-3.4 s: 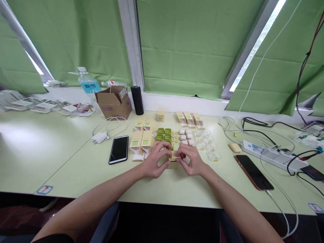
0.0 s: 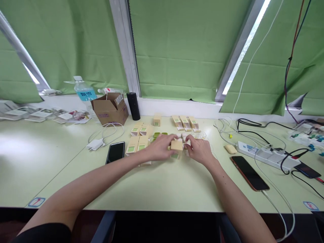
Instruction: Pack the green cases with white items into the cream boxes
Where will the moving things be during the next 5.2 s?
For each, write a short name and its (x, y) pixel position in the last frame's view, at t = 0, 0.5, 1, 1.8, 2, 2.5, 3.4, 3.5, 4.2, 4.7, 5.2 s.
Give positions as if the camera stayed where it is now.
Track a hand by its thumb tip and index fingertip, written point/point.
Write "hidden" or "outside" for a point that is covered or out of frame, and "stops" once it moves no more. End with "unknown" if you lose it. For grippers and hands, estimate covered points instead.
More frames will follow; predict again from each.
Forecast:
closed cream box: (177, 147) (168, 116) (166, 117) (164, 117) stops
green square case: hidden (163, 155) (163, 155) (163, 155) (163, 155) (163, 155) (163, 155) (164, 155) (160, 150) stops
left hand: (177, 152)/(178, 140) (168, 121)/(168, 116) (166, 126)/(169, 118) (171, 128)/(168, 123) (172, 127)/(169, 123) (174, 126)/(172, 123) (159, 159)/(163, 155) (159, 160)/(163, 158) (159, 154)/(160, 150) (157, 150)/(158, 142) (158, 153)/(160, 143)
right hand: (188, 145)/(187, 142) (183, 149)/(182, 145) (177, 153)/(177, 150) (174, 157)/(174, 152) (174, 157)/(174, 153) (173, 158)/(175, 158) (167, 175)/(169, 175) (167, 175)/(169, 175) (168, 167)/(170, 168) (171, 159)/(169, 155) (175, 157)/(173, 157)

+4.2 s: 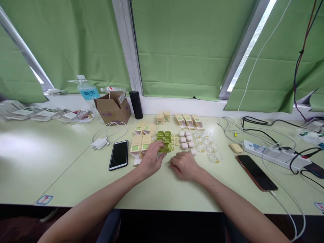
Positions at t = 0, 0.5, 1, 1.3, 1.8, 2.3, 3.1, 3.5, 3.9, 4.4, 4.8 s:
green square case: (164, 148) (161, 146) (163, 146) (163, 146) (169, 151) (172, 155) stops
small cream plastic insert: (173, 148) (173, 148) (175, 150) (178, 152) (178, 153) (174, 155) stops
left hand: (163, 152)/(164, 149) (161, 149)/(161, 140) (162, 151)/(164, 141) (164, 150)/(165, 138) (167, 154)/(169, 144) (170, 157)/(173, 149) (171, 158)/(172, 150) (167, 154)/(169, 149) (169, 155)/(170, 153) (170, 155)/(170, 156) (168, 152)/(168, 150)
right hand: (172, 166)/(174, 166) (175, 158)/(173, 154) (179, 155)/(177, 155) (179, 150)/(178, 152) (180, 151)/(177, 150) (177, 154)/(173, 155) (174, 156)/(170, 157) (174, 159)/(174, 145) (174, 159)/(172, 148) stops

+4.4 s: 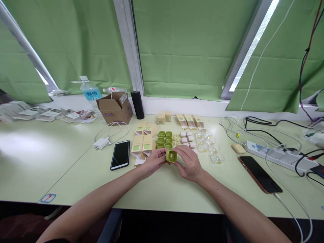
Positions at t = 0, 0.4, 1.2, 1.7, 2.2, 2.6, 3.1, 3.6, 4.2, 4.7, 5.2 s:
green square case: (172, 156) (173, 155) (171, 154) (172, 154) (172, 154) (172, 154) (170, 153) (167, 147) stops
small cream plastic insert: (172, 156) (173, 155) hidden hidden hidden hidden hidden (167, 147) (164, 146) hidden hidden
white rounded roller: hidden hidden hidden hidden hidden hidden hidden hidden (193, 152) (186, 144) (175, 145)
left hand: (172, 156)/(171, 156) (169, 153)/(169, 151) (169, 157)/(171, 148) (169, 157)/(171, 148) (170, 157)/(171, 148) (169, 158)/(171, 148) (170, 158)/(169, 148) (167, 153)/(164, 143) (167, 152)/(162, 144) (167, 152)/(164, 142) (167, 153)/(165, 142)
right hand: (174, 160)/(172, 149) (174, 159)/(173, 148) (175, 156)/(172, 154) (176, 157)/(171, 154) (177, 155)/(172, 155) (177, 156)/(171, 155) (176, 156)/(170, 152) (186, 148)/(182, 142) (196, 153)/(195, 151) (186, 147)/(186, 144) (175, 145)/(175, 143)

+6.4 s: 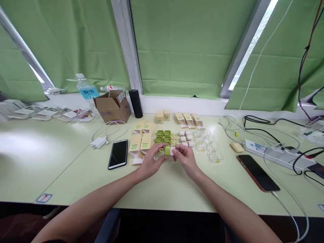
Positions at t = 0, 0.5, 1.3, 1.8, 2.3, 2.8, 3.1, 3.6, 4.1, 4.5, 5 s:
left hand: (167, 155)/(168, 145) (167, 156)/(168, 145) (168, 151)/(168, 142) (168, 152)/(171, 151) (168, 151)/(170, 153) (171, 153)/(173, 150) (170, 152)/(173, 146) (170, 154)/(171, 146) (170, 154)/(173, 147) (170, 155)/(172, 149) (169, 154)/(173, 150)
right hand: (172, 149)/(171, 151) (172, 148)/(171, 152) (167, 157)/(169, 147) (171, 154)/(167, 147) (172, 155)/(167, 148) (171, 155)/(166, 148) (170, 156)/(165, 148) (170, 157)/(166, 151) (170, 156)/(166, 147) stops

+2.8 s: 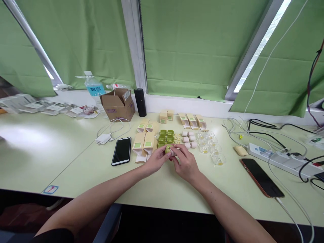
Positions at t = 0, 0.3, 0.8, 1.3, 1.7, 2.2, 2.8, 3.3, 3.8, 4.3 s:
green square case: (169, 150) (168, 150) (168, 150) (168, 149) (168, 149) (169, 149) (170, 149) (167, 143) stops
white rounded roller: (172, 153) (170, 153) (170, 154) (171, 152) (170, 152) (170, 151) (170, 152) (170, 146) stops
clear plastic cover: (219, 159) (219, 159) (219, 159) (219, 159) (219, 159) (219, 159) (219, 159) (219, 160) (190, 157) (174, 157)
left hand: (174, 153)/(176, 150) (173, 152)/(176, 145) (173, 154)/(174, 145) (173, 154)/(176, 146) (173, 154)/(175, 149) (172, 153)/(175, 150) (168, 149)/(173, 145) (167, 147)/(166, 137) stops
right hand: (174, 154)/(169, 148) (173, 155)/(169, 147) (173, 156)/(169, 150) (173, 155)/(170, 146) (172, 155)/(169, 144) (172, 154)/(169, 144) (173, 155)/(171, 143) (223, 160)/(219, 155) (194, 161)/(193, 161) (177, 161)/(177, 146)

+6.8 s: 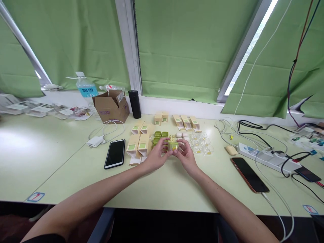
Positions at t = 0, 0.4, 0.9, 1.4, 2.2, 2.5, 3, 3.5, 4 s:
green square case: (173, 145) (172, 147) (173, 152) (172, 155) stops
clear plastic cover: (173, 150) (172, 151) (173, 157) (172, 160) stops
cream box with open flaps: (179, 122) (179, 122) (179, 122) (179, 122) (179, 122) (179, 122) (177, 119) (173, 113) (172, 125)
left hand: (173, 151)/(171, 140) (172, 151)/(170, 145) (171, 159)/(170, 148) (169, 161)/(171, 149) (170, 138)/(173, 129) (175, 131)/(177, 122) (182, 127)/(180, 125) (172, 129)/(171, 117) (166, 145)/(169, 130)
right hand: (174, 150)/(178, 142) (174, 151)/(175, 144) (172, 159)/(174, 148) (174, 161)/(172, 153) (180, 163)/(175, 157) (179, 162)/(175, 157) (179, 163)/(175, 157) (179, 157)/(175, 151) (172, 140)/(177, 125)

